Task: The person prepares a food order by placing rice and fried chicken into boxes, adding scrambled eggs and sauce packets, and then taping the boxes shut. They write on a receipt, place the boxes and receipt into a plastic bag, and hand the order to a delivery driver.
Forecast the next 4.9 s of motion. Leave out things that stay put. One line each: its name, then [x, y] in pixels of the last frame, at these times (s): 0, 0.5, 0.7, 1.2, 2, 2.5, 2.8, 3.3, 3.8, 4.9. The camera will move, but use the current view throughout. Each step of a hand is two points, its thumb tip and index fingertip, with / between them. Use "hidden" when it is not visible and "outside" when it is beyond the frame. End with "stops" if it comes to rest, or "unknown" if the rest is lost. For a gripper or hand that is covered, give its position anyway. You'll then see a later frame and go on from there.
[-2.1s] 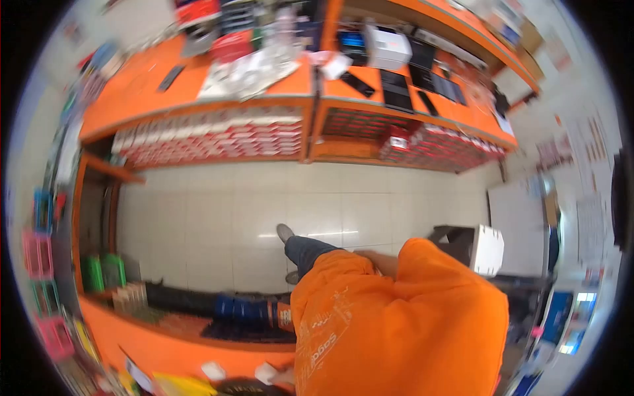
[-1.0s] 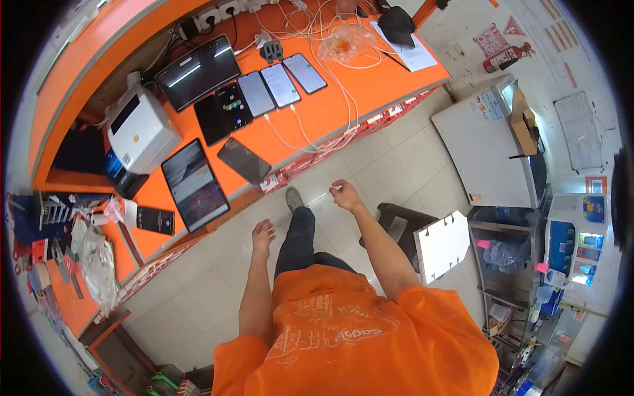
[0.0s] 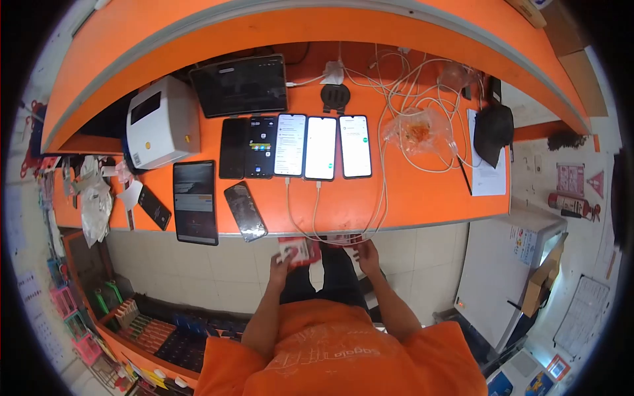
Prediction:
red takeaway box with white interior: [297, 251] [244, 310] [234, 324] [198, 331] [134, 366] [134, 365] [142, 371] stops
red takeaway box with white interior: [345, 242] [358, 268] [327, 291] [165, 301] [128, 383] [128, 383] [121, 358] [124, 359] [114, 360] [123, 359]
left hand: [292, 253]/[282, 251] [231, 324]/[234, 317] [226, 338]/[231, 332] [194, 335]/[195, 333] [146, 381]/[142, 374] [143, 372]/[142, 366] [144, 372]/[142, 370] [117, 345]/[123, 349] [109, 365]/[119, 372] [157, 375]/[165, 379]
right hand: [359, 244]/[359, 242] [362, 278]/[364, 278] [333, 292]/[337, 291] [174, 284]/[176, 279] [129, 368]/[134, 372] [126, 370]/[129, 369] [118, 350]/[119, 358] [120, 357]/[125, 364] [108, 362]/[112, 366] [127, 372]/[130, 373]

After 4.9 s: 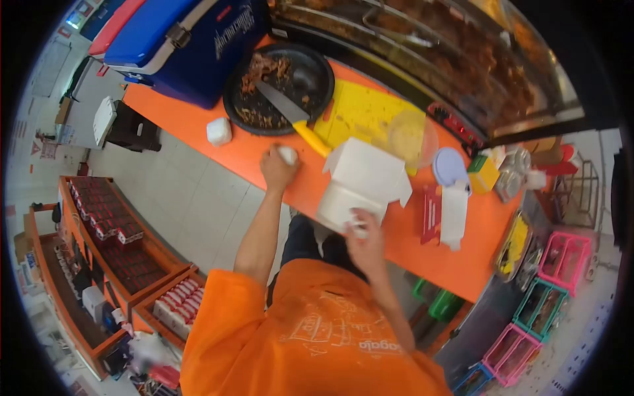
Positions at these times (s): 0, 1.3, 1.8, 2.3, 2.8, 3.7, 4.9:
wrapped white rice ball: [286, 155] hidden [357, 199] [357, 199] [357, 199] hidden hidden
wrapped white rice ball: [219, 132] [416, 231] [439, 230] hidden hidden hidden hidden
round clear plastic container: [412, 139] [412, 139] [412, 139] [410, 124] [371, 88] [353, 95] [353, 95]
left hand: [299, 154]/[276, 140] [395, 245]/[434, 205] [418, 254]/[418, 252] [422, 144]/[417, 144] [383, 108]/[381, 104] [443, 155]/[434, 161] [265, 133]/[272, 133]
right hand: [349, 221]/[355, 208] [417, 231]/[421, 217] [442, 226]/[447, 228] [426, 155]/[426, 157] [385, 112]/[383, 107] [435, 176]/[443, 172] [274, 148]/[278, 152]

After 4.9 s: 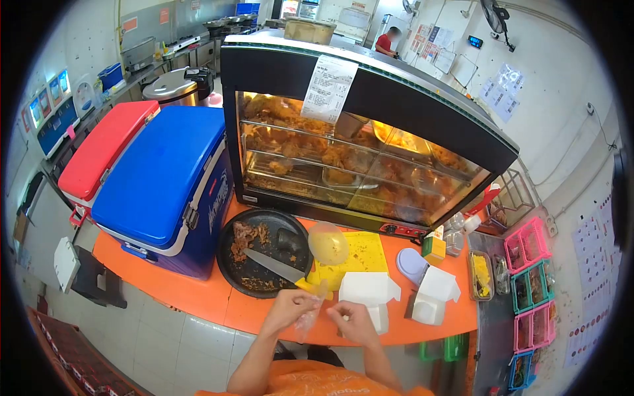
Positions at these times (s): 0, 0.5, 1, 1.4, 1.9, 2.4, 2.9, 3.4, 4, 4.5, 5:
sliding glass warmer door: [302, 150] [302, 150] [302, 150] [302, 150] [302, 150] [302, 150] [302, 150] [316, 161] [409, 178] stops
left hand: [317, 302]/[317, 299] [317, 308]/[316, 301] [309, 301]/[301, 300] [338, 313]/[327, 310] [341, 305]/[331, 304] [356, 296]/[348, 298] [344, 281]/[343, 281] [268, 154]/[257, 144] [323, 246]/[320, 250] [271, 307]/[268, 316] [261, 315]/[263, 326]
right hand: [329, 309]/[328, 310] [313, 319]/[310, 317] [340, 295]/[349, 291] [323, 301]/[308, 291] [332, 265]/[302, 274] [334, 271]/[314, 275] [330, 226]/[308, 218] [333, 248]/[331, 248] [299, 177]/[314, 159] [309, 135]/[327, 127] [313, 143]/[326, 138]

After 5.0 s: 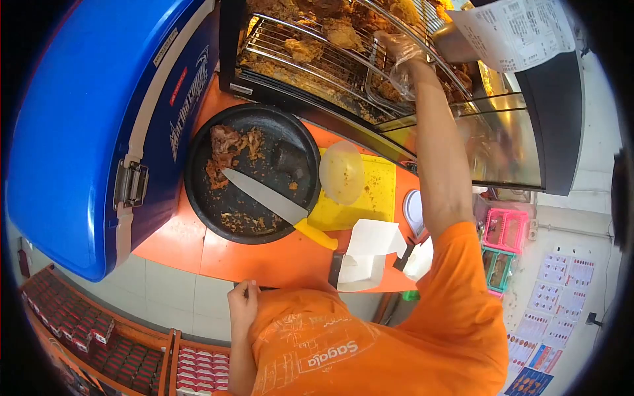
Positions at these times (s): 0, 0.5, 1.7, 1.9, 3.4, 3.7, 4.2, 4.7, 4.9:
yellow-handled knife: [282, 207] [282, 207] [378, 186] [391, 185] [387, 189] stops
black stone pestle: [291, 160] [291, 160] [291, 160] [291, 160] [269, 179] [244, 187] [268, 201] [291, 173] [293, 169]
piece of fried chicken: [390, 42] [435, 144] [248, 219] stops
left hand: [253, 279]/[255, 291] [227, 288]/[234, 300] [226, 294]/[234, 304] [224, 299]/[233, 306] [195, 310]/[193, 306] [231, 342]/[232, 342] [229, 335]/[230, 333] [221, 331]/[223, 328] [223, 326]/[223, 322]
right hand: [372, 33]/[389, 33] [463, 151]/[432, 122] [404, 216]/[408, 206] [405, 214]/[410, 211] [271, 196]/[265, 164] [261, 196]/[242, 181] [282, 202]/[274, 182] [292, 187]/[299, 155] [240, 237]/[237, 204]

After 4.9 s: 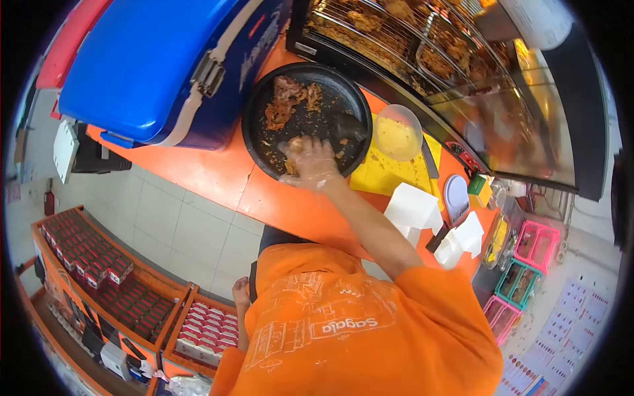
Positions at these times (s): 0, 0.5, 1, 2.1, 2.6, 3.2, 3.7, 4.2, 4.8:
black stone pestle: [348, 126] [348, 126] [348, 126] [348, 126] [348, 126] [343, 129] [348, 116] [310, 113] [332, 122]
piece of fried chicken: [297, 154] [374, 185] [399, 239] stops
piece of fried chicken: hidden hidden hidden [370, 76] [309, 138] stops
left hand: [244, 277]/[245, 274] [237, 268]/[239, 266] [243, 255]/[244, 254] [231, 269]/[232, 268] [242, 271]/[245, 270] [249, 273]/[252, 271] [241, 265]/[243, 264] [250, 283]/[253, 282] [239, 272]/[242, 272]
right hand: [288, 171]/[290, 140] [377, 187]/[386, 174] [404, 131]/[416, 119] [397, 69]/[389, 59] [330, 132]/[337, 115] [345, 138]/[349, 103] [354, 126]/[359, 105] [312, 128]/[319, 113] [335, 138]/[345, 130]

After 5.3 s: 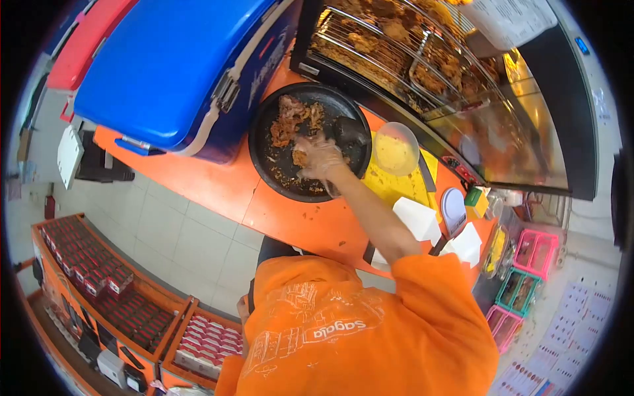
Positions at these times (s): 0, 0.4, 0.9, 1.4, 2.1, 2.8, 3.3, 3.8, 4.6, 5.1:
red takeaway box with white interior: [461, 247] [461, 247] [461, 247] [466, 258] [476, 264] [475, 265] [479, 254] stops
piece of fried chicken: [302, 153] [332, 168] [449, 263] [459, 273] stops
sliding glass warmer door: [500, 134] [500, 134] [500, 134] [500, 134] [472, 90] [538, 193] hidden hidden hidden hidden
white paper receipt: [507, 20] [507, 20] [507, 20] [507, 20] [507, 20] [501, 207] [511, 256] [514, 258] [508, 265] [417, 267]
small black scoop cup: hidden hidden [491, 262] [491, 262] [491, 262] [491, 262] [487, 252] [496, 245] [494, 257] [494, 269]
left hand: [249, 293]/[251, 293] [234, 286]/[235, 287] [370, 259]/[366, 245] [429, 231]/[432, 211] [416, 70]/[424, 62] [505, 232]/[513, 219] [517, 270]/[524, 248] [518, 274]/[526, 251] [517, 276]/[518, 257] [431, 266]/[435, 250]
right hand: [304, 169]/[299, 139] [336, 180]/[348, 159] [447, 270]/[451, 271] [462, 275]/[462, 271] [455, 265]/[460, 264] [487, 274]/[486, 275] [488, 257]/[493, 252] [496, 249]/[498, 244] [496, 257]/[498, 254] [500, 263]/[494, 268]

